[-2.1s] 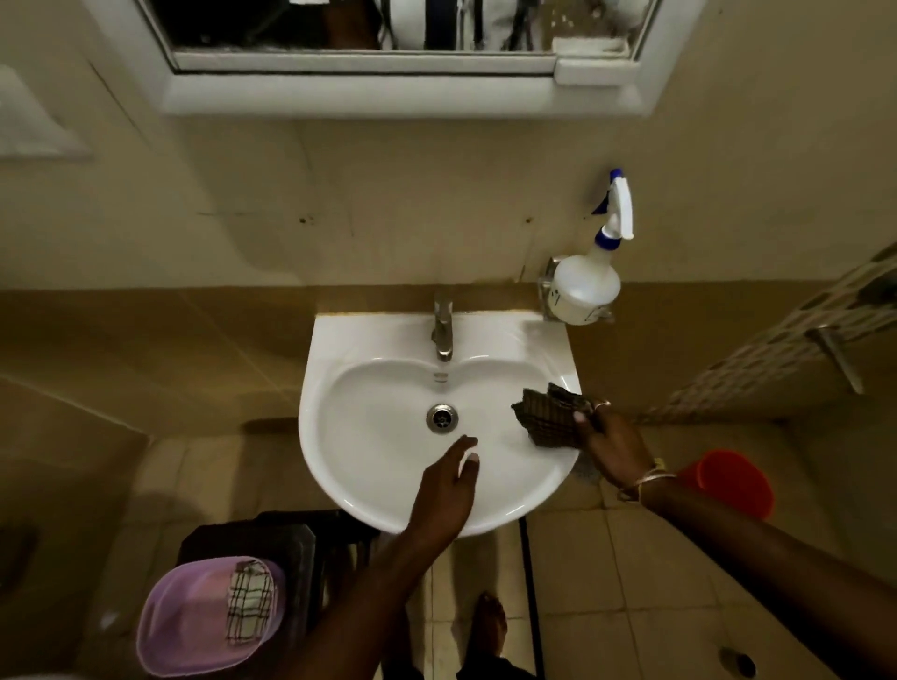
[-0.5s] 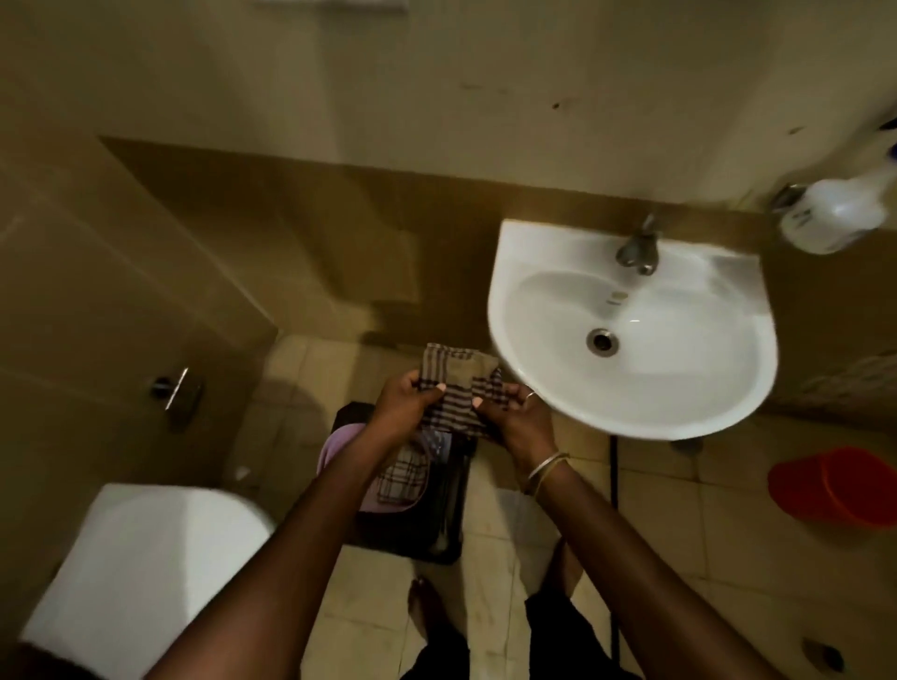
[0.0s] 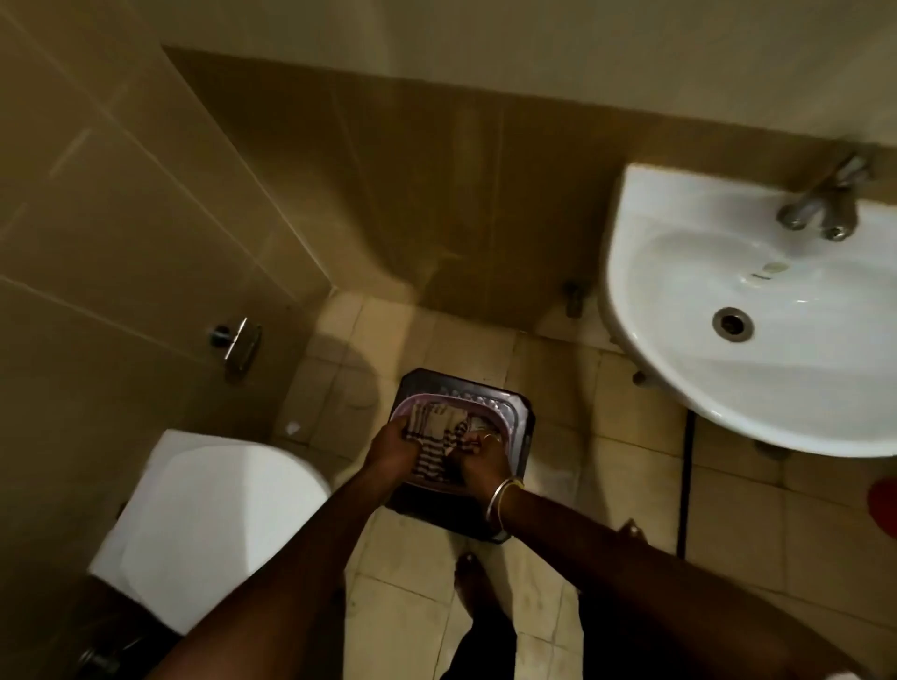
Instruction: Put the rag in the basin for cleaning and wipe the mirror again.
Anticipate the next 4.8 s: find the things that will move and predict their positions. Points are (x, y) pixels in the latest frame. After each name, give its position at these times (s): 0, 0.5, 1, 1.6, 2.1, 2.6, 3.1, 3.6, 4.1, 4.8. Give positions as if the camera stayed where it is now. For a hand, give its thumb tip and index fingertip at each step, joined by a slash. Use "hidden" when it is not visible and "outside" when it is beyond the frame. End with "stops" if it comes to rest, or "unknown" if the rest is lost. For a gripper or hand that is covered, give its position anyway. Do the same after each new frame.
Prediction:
dark brown checked rag: (439, 440) (431, 428) (423, 431) (421, 434) (436, 445) (462, 463) hidden hidden hidden hidden
white plaid rag: (482, 449) (482, 449) hidden hidden (458, 427) (507, 366) (751, 267) outside hidden hidden
left hand: (411, 450)/(420, 424) (422, 435)/(426, 418) (448, 453)/(448, 448) (462, 453)/(457, 452) (436, 438)/(433, 419) (497, 362)/(499, 351) (774, 232)/(754, 210) outside unknown
right hand: (451, 458)/(457, 443) (432, 452)/(435, 441) (462, 419)/(461, 402) (457, 411)/(457, 386) (448, 435)/(456, 431) (514, 354)/(516, 337) (793, 280)/(824, 261) outside unknown

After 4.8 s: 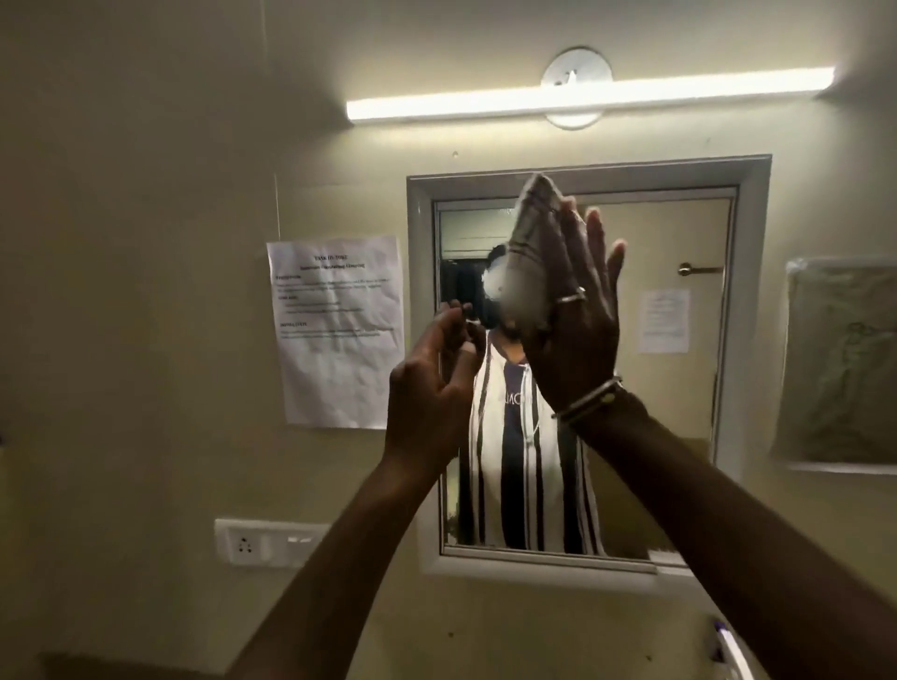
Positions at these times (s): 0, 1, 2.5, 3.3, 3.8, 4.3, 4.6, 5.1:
white plaid rag: (533, 245) (471, 240) (513, 516) (533, 262) (597, 242) (608, 323) (599, 503) (613, 528)
left hand: (469, 343)/(461, 302) (426, 321)/(412, 279) (423, 329)/(415, 284) (428, 324)/(416, 286) stops
right hand: (524, 283)/(558, 225) (440, 287)/(438, 224) (527, 554)/(488, 518) (501, 307)/(498, 244) (561, 293)/(561, 228) (567, 369)/(572, 305) (578, 549)/(566, 486) (609, 580)/(585, 524)

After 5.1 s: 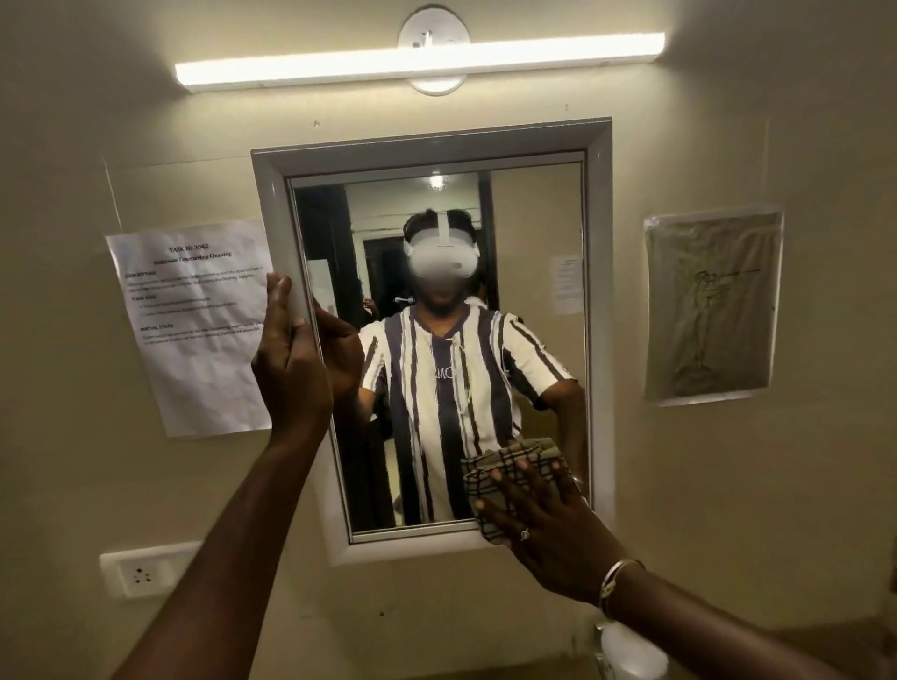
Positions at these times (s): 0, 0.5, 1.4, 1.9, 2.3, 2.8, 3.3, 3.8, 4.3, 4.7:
white plaid rag: (512, 488) (553, 474) (546, 181) (543, 144) (471, 150) (353, 165) (309, 182) (321, 350) (347, 494) (395, 528)
left hand: (297, 319)/(279, 280) (300, 322)/(281, 282) (296, 323)/(279, 280) (294, 325)/(278, 281) (293, 323)/(278, 281) (285, 325)/(277, 281) (269, 321)/(268, 284) (255, 381)/(270, 352) (298, 505)/(314, 479) (322, 559)/(315, 529)
right hand: (511, 535)/(485, 489) (535, 512)/(533, 463) (517, 226)/(528, 158) (507, 193)/(516, 119) (441, 195)/(439, 129) (322, 214)/(311, 147) (282, 230)/(260, 168) (303, 400)/(281, 346) (340, 536)/(314, 494) (413, 560)/(367, 541)

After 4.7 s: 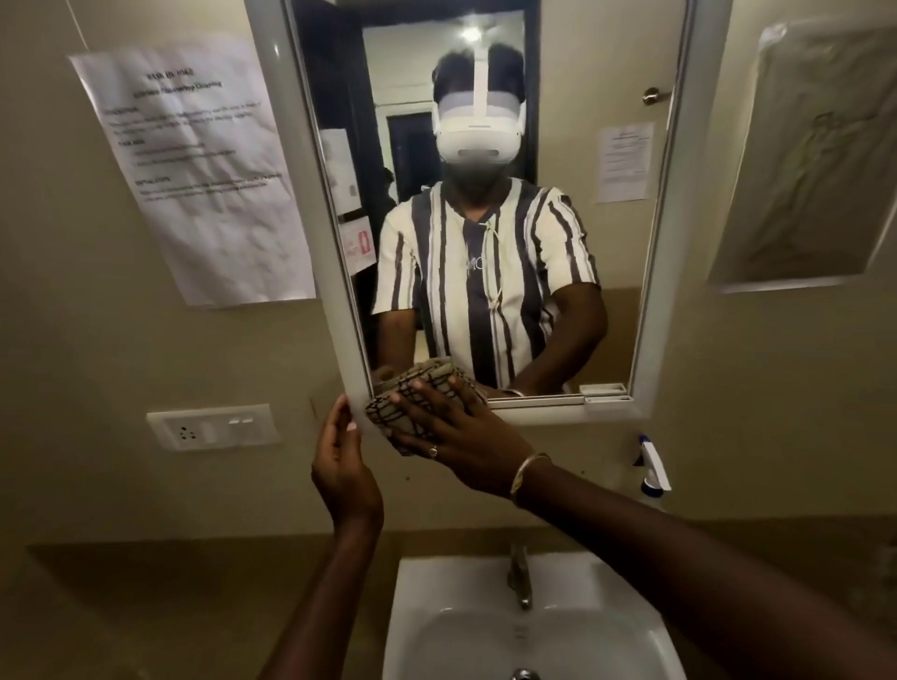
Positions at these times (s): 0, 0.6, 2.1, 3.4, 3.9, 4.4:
white plaid rag: (421, 402) (541, 397) outside (540, 282) (513, 419) (487, 488)
left hand: (349, 426)/(340, 399) (426, 408)/(404, 366) (447, 387)/(429, 345) (476, 273)/(500, 254) (478, 416)/(481, 400) (466, 476)/(472, 468)
right hand: (439, 433)/(393, 413) (541, 437)/(512, 410) outside (550, 317)/(516, 272) (524, 459)/(484, 412) (524, 530)/(479, 475)

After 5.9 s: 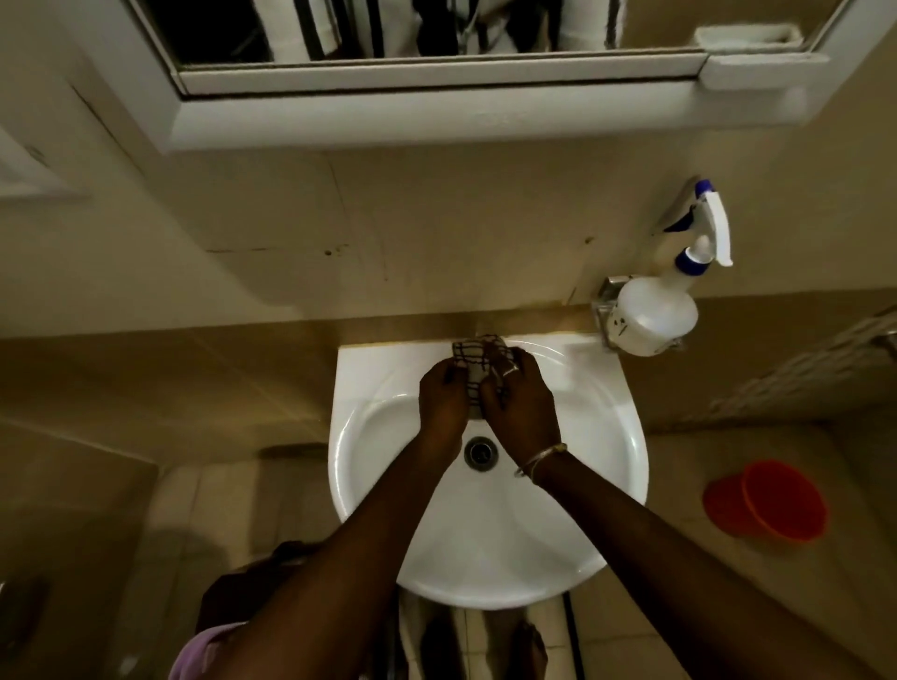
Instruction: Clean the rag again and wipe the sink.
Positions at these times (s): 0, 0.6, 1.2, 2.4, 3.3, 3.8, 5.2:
white plaid rag: (478, 369) (474, 379) (471, 441) (417, 361) (339, 414) (334, 467) (429, 572)
left hand: (457, 370)/(475, 364) (457, 373)/(469, 368) (455, 441)/(471, 436) (345, 378)/(352, 361) (307, 431)/(312, 415) (319, 458)/(326, 446) (399, 565)/(363, 539)
right hand: (489, 379)/(491, 345) (489, 381)/(492, 354) (473, 456)/(480, 423) (384, 378)/(417, 346) (312, 444)/(327, 401) (311, 524)/(327, 449) (461, 630)/(415, 569)

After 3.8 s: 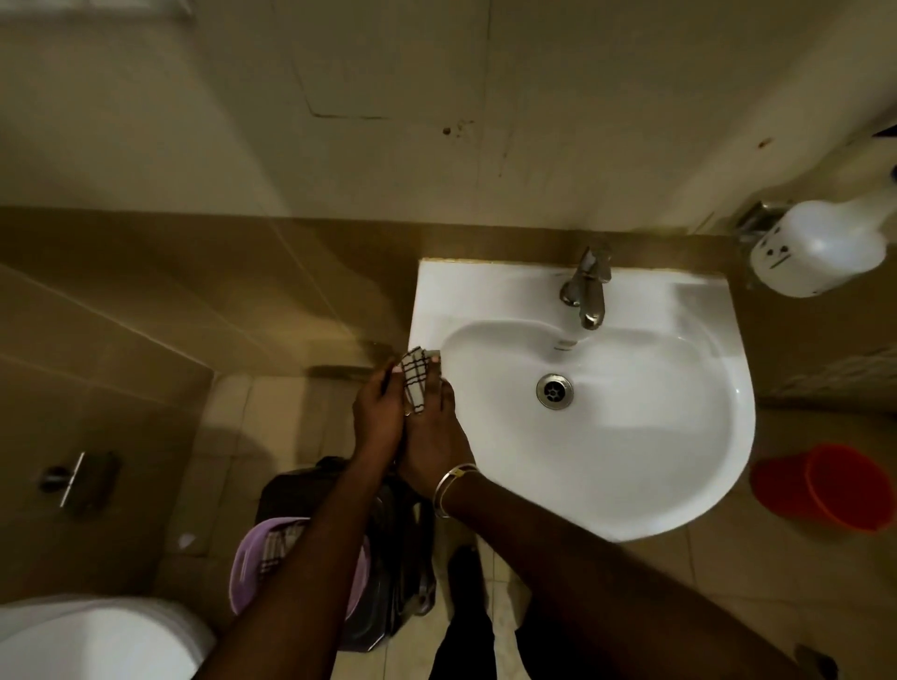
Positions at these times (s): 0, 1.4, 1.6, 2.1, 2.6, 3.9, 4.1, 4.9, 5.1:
white plaid rag: (416, 380) (509, 496) (547, 511) (637, 513) (714, 451) (623, 293) (620, 298) (515, 320) (497, 325)
left hand: (399, 370)/(405, 359) (482, 484)/(445, 454) (511, 487)/(482, 454) (609, 505)/(606, 474) (685, 478)/(685, 451) (582, 383)/(578, 338) (570, 383)/(556, 336) (491, 384)/(490, 350) (475, 390)/(470, 363)
right hand: (388, 434)/(411, 360) (537, 556)/(496, 491) (573, 562)/(532, 504) (648, 556)/(619, 491) (723, 486)/(698, 437) (599, 325)/(608, 287) (604, 332)/(606, 293) (517, 357)/(502, 326) (513, 349)/(482, 328)

